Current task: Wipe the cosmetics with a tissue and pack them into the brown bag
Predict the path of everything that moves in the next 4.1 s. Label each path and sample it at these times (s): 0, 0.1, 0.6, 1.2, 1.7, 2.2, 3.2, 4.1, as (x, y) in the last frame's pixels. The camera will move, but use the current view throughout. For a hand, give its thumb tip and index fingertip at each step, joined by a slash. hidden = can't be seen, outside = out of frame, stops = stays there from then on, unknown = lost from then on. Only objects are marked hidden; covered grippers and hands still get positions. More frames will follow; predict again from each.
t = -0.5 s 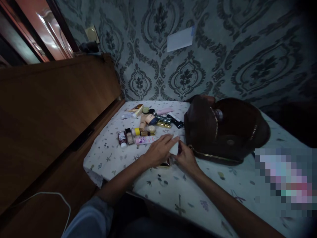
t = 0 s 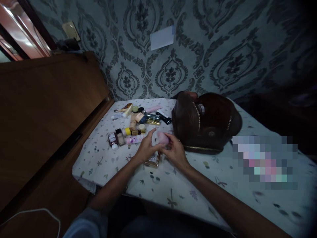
white tissue: (155, 138) (154, 137) (153, 138) (151, 136) (152, 136) (158, 137) (150, 139) (148, 139)
small round pink jar: (162, 139) (162, 139) (163, 138) (159, 138) (161, 137) (164, 142) (160, 143) (156, 142)
left hand: (164, 144)/(157, 128) (163, 144)/(157, 128) (161, 141)/(156, 131) (161, 142)/(154, 128) (158, 140)/(156, 127) (159, 143)/(165, 134) (153, 135)/(160, 133) (151, 131)/(155, 138)

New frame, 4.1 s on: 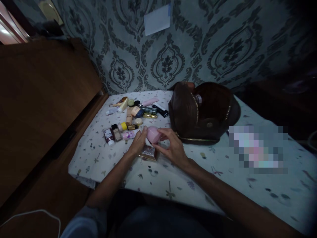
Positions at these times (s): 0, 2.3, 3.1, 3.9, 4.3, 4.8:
white tissue: (145, 134) (151, 139) (149, 141) (147, 147) (139, 142) (135, 149)
small round pink jar: (154, 136) hidden (200, 118) stops
square gold compact with glitter lid: (149, 152) (149, 152) (150, 151) (148, 148) (147, 147) (146, 147)
left hand: (148, 125)/(152, 132) (153, 128)/(153, 130) (148, 144)/(151, 135) (141, 157)/(149, 147) (138, 143)/(141, 135) (135, 150)/(135, 155)
right hand: (153, 144)/(155, 131) (193, 99)/(197, 97) (146, 162)/(149, 139) (149, 156)/(151, 142) (148, 157)/(151, 143) (150, 155)/(150, 140)

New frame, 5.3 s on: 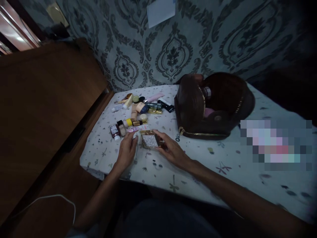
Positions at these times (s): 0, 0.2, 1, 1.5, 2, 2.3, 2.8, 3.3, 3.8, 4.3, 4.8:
white tissue: (138, 138) (142, 136) (158, 142) (144, 137) (141, 142) (154, 143) (149, 141) (147, 141) (167, 140) (149, 139) (149, 139)
square gold compact with glitter lid: (150, 139) (153, 138) (155, 141) (154, 142) (156, 144) (159, 144) stops
left hand: (137, 137)/(140, 133) (140, 138)/(144, 130) (154, 151)/(164, 142) (141, 139)/(145, 131) (141, 140)/(145, 136) (151, 148)/(158, 140) (146, 144)/(152, 136) (145, 143)/(150, 135) (165, 148)/(172, 140) (148, 141)/(153, 135) (149, 139)/(153, 136)
right hand: (156, 147)/(152, 131) (159, 145)/(158, 128) (161, 147)/(159, 127) (158, 149)/(158, 147) (158, 144)/(157, 135) (160, 147)/(159, 130) (158, 148)/(162, 149) (157, 146)/(157, 140) (162, 149)/(161, 146) (157, 147)/(156, 136) (160, 156)/(159, 125)

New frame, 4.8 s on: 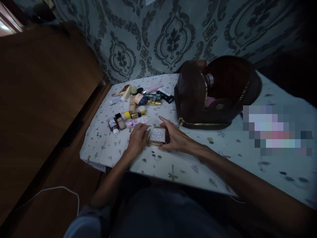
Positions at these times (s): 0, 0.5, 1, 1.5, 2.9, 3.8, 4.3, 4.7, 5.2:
white tissue: (148, 131) (165, 132) (160, 133) (147, 136) (142, 137) (166, 131) (150, 129) (149, 139) (149, 139)
left hand: (148, 130)/(151, 128) (165, 135)/(169, 136) (154, 135)/(160, 134) (144, 141)/(147, 140) (143, 134)/(144, 133) (164, 137)/(168, 137) (147, 136)/(150, 134) (148, 148)/(151, 146) (148, 146)/(150, 144)
right hand: (159, 147)/(158, 116) (158, 148)/(163, 112) (159, 147)/(160, 114) (160, 146)/(156, 118) (156, 136)/(159, 131) (160, 144)/(161, 124) (162, 144)/(157, 127) (162, 144)/(158, 130) (155, 141)/(158, 131)

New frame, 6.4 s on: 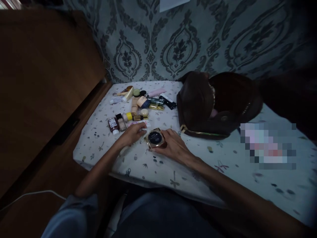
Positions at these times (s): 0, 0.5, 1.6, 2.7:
white tissue: (146, 130) (152, 129) (144, 136) (158, 134)
square gold compact with glitter lid: (155, 138) (152, 145) (159, 137) (177, 133)
left hand: (145, 131)/(146, 132) (156, 129)/(154, 129) (146, 135)/(144, 137) (158, 124)/(156, 123)
right hand: (151, 149)/(157, 135) (150, 154)/(151, 136) (163, 136)/(165, 126) (182, 135)/(172, 128)

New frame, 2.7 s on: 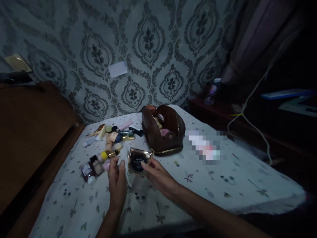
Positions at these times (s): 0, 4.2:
white tissue: (126, 169) (143, 179)
left hand: (122, 160)/(123, 158) (143, 176)/(145, 174)
right hand: (141, 164)/(136, 158) (156, 118)/(158, 120)

